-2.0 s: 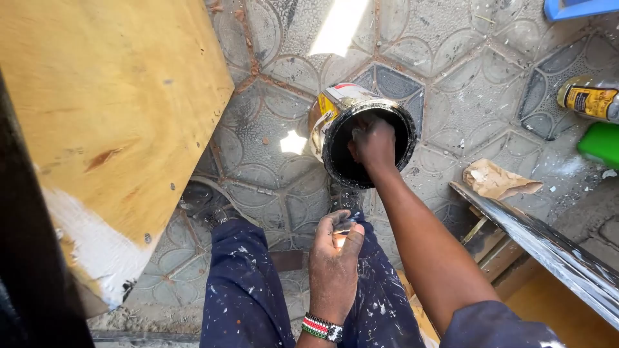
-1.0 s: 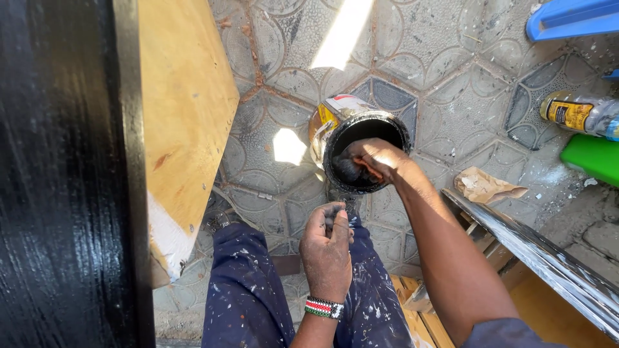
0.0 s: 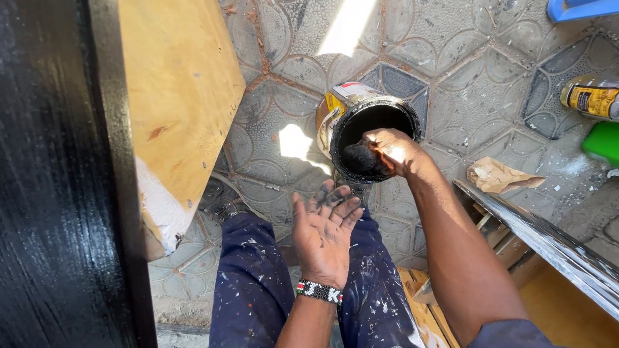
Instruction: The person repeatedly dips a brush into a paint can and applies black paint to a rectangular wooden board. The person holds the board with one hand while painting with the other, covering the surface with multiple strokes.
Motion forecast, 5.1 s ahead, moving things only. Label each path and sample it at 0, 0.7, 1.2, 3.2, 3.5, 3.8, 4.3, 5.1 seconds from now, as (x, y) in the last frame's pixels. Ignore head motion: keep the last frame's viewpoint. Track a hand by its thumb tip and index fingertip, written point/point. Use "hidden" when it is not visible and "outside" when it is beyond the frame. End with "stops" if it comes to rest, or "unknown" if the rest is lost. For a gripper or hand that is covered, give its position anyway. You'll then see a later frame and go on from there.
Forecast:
paint-soaked orange sponge pad (brush): (364, 159) (367, 161) (388, 158) hidden outside hidden outside outside
left hand: (295, 196)/(331, 184) (280, 197)/(321, 179) (335, 187)/(349, 199) unknown
right hand: (373, 152)/(375, 148) (373, 145)/(364, 149) (391, 154)/(381, 163) unknown

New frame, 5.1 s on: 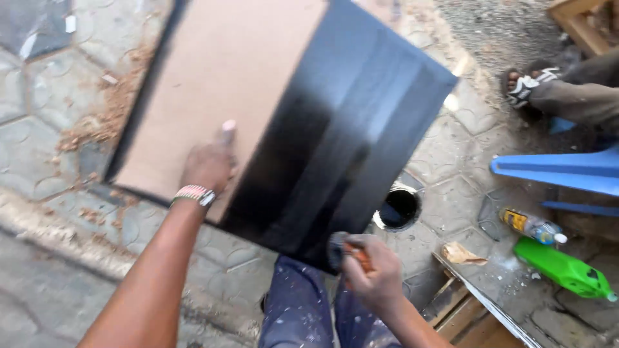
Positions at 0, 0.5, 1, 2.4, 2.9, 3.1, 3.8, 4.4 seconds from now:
paint-soaked orange sponge pad (brush): (343, 252) (397, 213) (391, 209) (387, 211) (390, 220) (390, 222) (465, 217) (263, 116)
left hand: (236, 164)/(237, 130) (394, 255)/(391, 256) (391, 237)/(382, 234) (394, 236)/(383, 227) (389, 232)/(380, 226) (387, 230)/(380, 226) (421, 281)/(411, 285) (221, 111)/(205, 148)
right hand: (351, 256)/(347, 241) (400, 213)/(399, 213) (394, 205)/(395, 210) (391, 204)/(390, 209) (391, 214)/(390, 219) (394, 214)/(392, 216) (477, 187)/(446, 205) (270, 107)/(262, 97)

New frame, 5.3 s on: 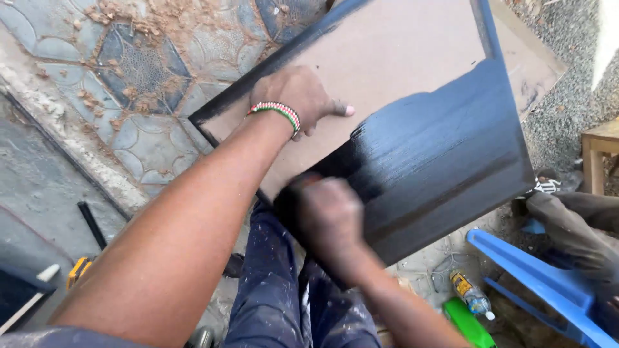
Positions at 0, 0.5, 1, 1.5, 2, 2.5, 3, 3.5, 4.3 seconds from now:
paint-soaked orange sponge pad (brush): (298, 193) (258, 213) (323, 167) (427, 99) (485, 52) (350, 133) (215, 223) (398, 273) (374, 235)
left hand: (355, 112)/(311, 130) (345, 79)/(311, 123) (334, 75)/(310, 123) (332, 82)/(308, 116) (331, 77)/(303, 103) (330, 76)/(302, 99) (330, 78)/(309, 105) (402, 319)/(393, 329) (368, 272)/(359, 259)
right hand: (317, 189)/(318, 186) (277, 211)/(269, 207) (340, 158)/(337, 157) (434, 94)/(435, 99) (489, 55)/(491, 71) (372, 124)/(363, 128) (223, 231)/(226, 228) (402, 272)/(402, 265) (379, 230)/(372, 235)

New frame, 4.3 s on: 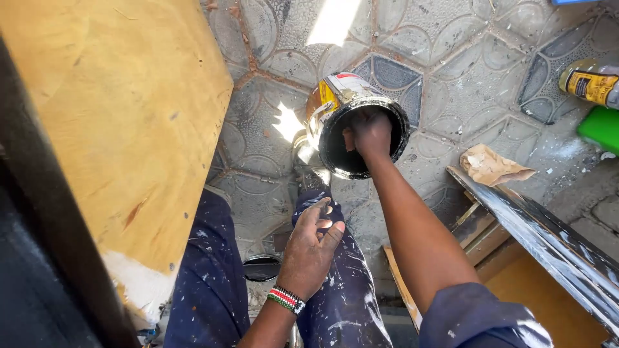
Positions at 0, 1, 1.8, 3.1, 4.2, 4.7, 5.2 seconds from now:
paint-soaked orange sponge pad (brush): (352, 133) (355, 154) outside outside outside outside outside
left hand: (340, 223)/(329, 200) (330, 231)/(325, 209) unknown
right hand: (356, 119)/(349, 135) (358, 140)/(367, 149) unknown

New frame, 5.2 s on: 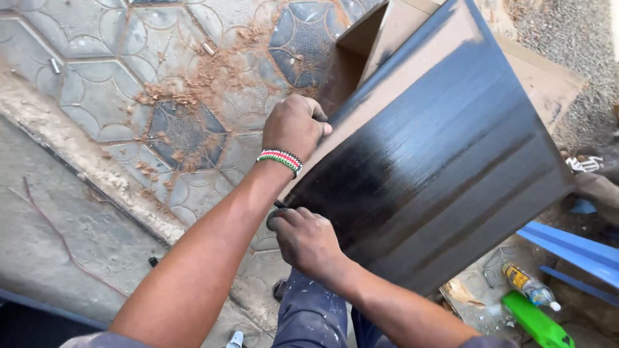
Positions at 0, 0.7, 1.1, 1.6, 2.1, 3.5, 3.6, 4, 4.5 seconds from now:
paint-soaked orange sponge pad (brush): (276, 219) (268, 261) (475, 300) (422, 245) (413, 239) (420, 252) (431, 258) (550, 277) (377, 118)
left hand: (332, 131)/(328, 124) (318, 121)/(319, 117) (457, 328)/(447, 326) (436, 281)/(428, 260) (436, 270)/(425, 250) (433, 267)/(426, 259) (442, 274)/(437, 271) (474, 309)/(471, 303) (308, 112)/(318, 105)
right hand: (301, 219)/(297, 225) (279, 269)/(275, 258) (477, 300)/(476, 296) (429, 240)/(426, 236) (417, 234)/(415, 238) (419, 245)/(424, 258) (431, 255)/(431, 260) (563, 270)/(548, 254) (391, 115)/(385, 105)

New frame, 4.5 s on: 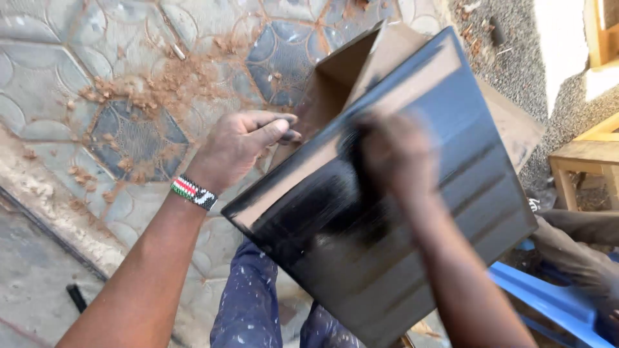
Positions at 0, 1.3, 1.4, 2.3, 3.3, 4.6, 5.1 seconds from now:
paint-soaked orange sponge pad (brush): (360, 137) (262, 199) (354, 126) (450, 69) (437, 51) (499, 13) (259, 269)
left hand: (285, 120)/(297, 115) (262, 77)/(298, 127) (259, 78)/(298, 127) (307, 72)/(324, 99) (206, 81)/(248, 115) (152, 138)/(209, 140) (202, 218)/(241, 197)
right hand: (374, 136)/(369, 124) (271, 204)/(266, 204) (351, 127)/(351, 137) (441, 80)/(444, 68) (439, 57)/(425, 54) (488, 20)/(490, 9) (264, 283)/(266, 270)

